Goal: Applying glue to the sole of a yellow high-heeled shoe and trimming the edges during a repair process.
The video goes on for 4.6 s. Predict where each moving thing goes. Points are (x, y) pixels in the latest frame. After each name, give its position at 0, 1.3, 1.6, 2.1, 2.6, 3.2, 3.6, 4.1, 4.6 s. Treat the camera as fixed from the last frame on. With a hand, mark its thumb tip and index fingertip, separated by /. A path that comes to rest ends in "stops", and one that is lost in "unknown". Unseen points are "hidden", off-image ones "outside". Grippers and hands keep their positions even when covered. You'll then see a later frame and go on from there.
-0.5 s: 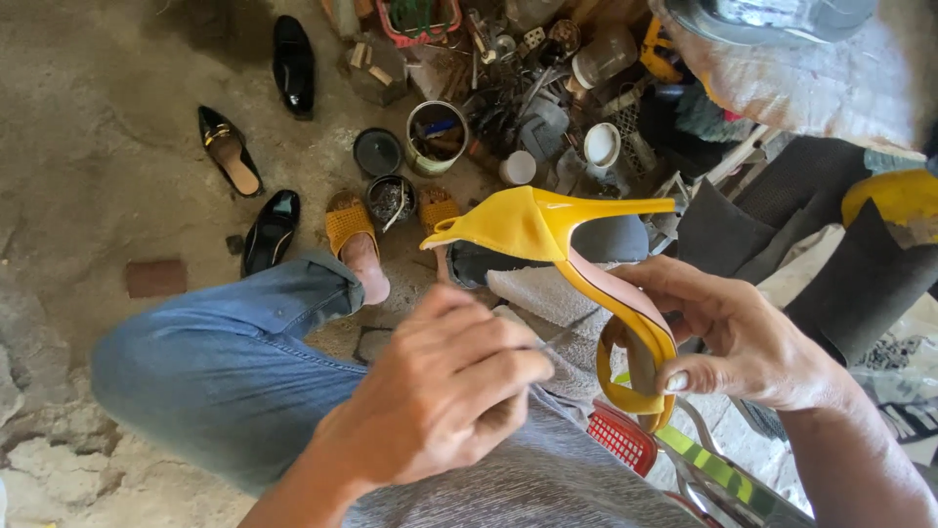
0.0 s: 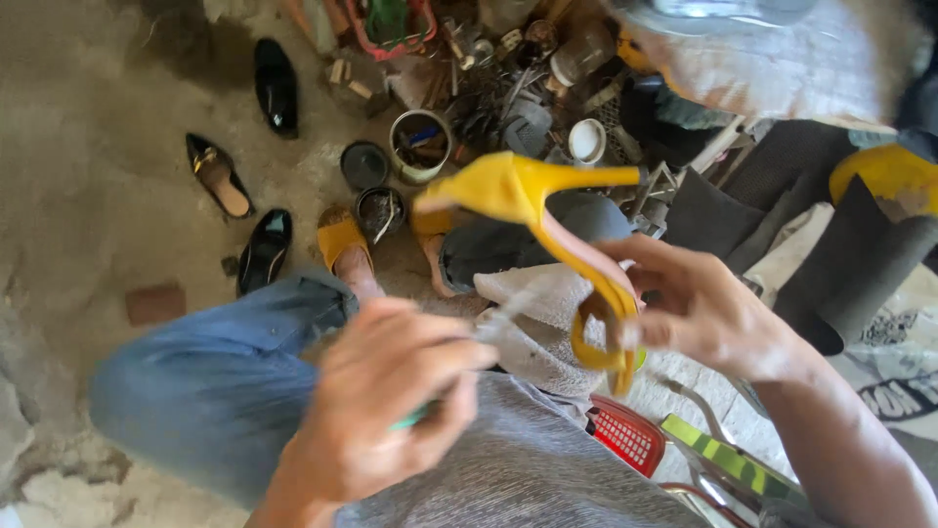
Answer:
yellow high-heeled shoe: (550, 232) (656, 202) (661, 202) (650, 193) (600, 232) (577, 240) (609, 228) (568, 284) (550, 244)
green-handled scissors: (466, 349) (543, 354) (535, 353) (465, 366) (566, 347) (513, 354) (474, 359) (389, 367) (438, 385)
left hand: (473, 368)/(484, 361) (543, 385)/(550, 367) (537, 387)/(543, 368) (465, 388)/(473, 383) (558, 374)/(577, 360) (534, 391)/(547, 379) (480, 387)/(483, 375) (374, 397)/(371, 364) (439, 408)/(437, 389)
right hand: (627, 332)/(579, 255) (655, 344)/(618, 245) (645, 344)/(619, 246) (624, 335)/(640, 226) (591, 351)/(645, 237) (581, 346)/(630, 246) (626, 360)/(622, 252) (644, 334)/(540, 293) (547, 362)/(595, 258)

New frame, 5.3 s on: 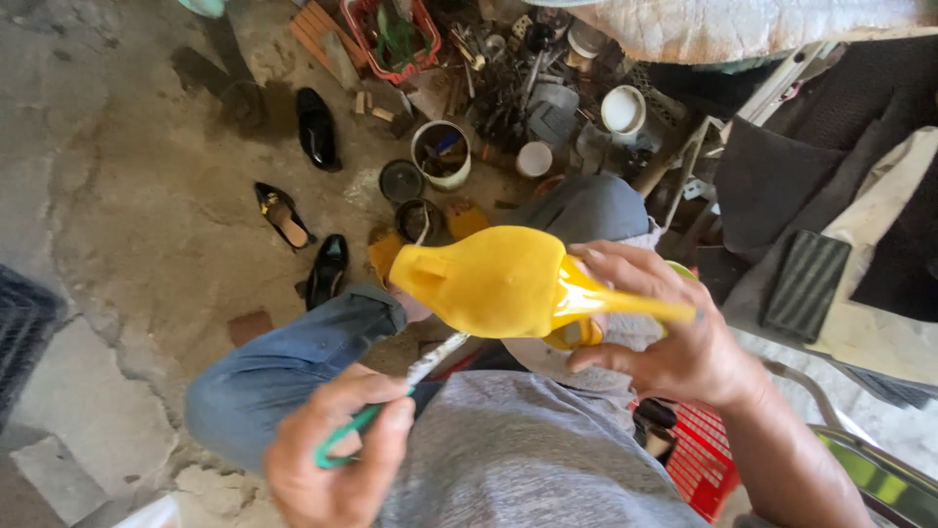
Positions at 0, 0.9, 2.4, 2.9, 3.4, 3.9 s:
yellow high-heeled shoe: (520, 290) (598, 395) (638, 384) (638, 376) (675, 208) (598, 217)
green-handled scissors: (396, 393) (469, 375) (536, 381) (524, 393) (440, 336) (513, 352)
left hand: (408, 407)/(406, 387) (476, 394)/(469, 374) (580, 429)/(545, 381) (539, 435)/(523, 400) (435, 369)/(429, 341) (509, 372)/(509, 366)
right hand: (572, 368)/(589, 255) (625, 319)/(664, 364) (624, 328)/(660, 427) (658, 335)/(671, 403) (625, 352)/(642, 232) (611, 369)/(612, 236)

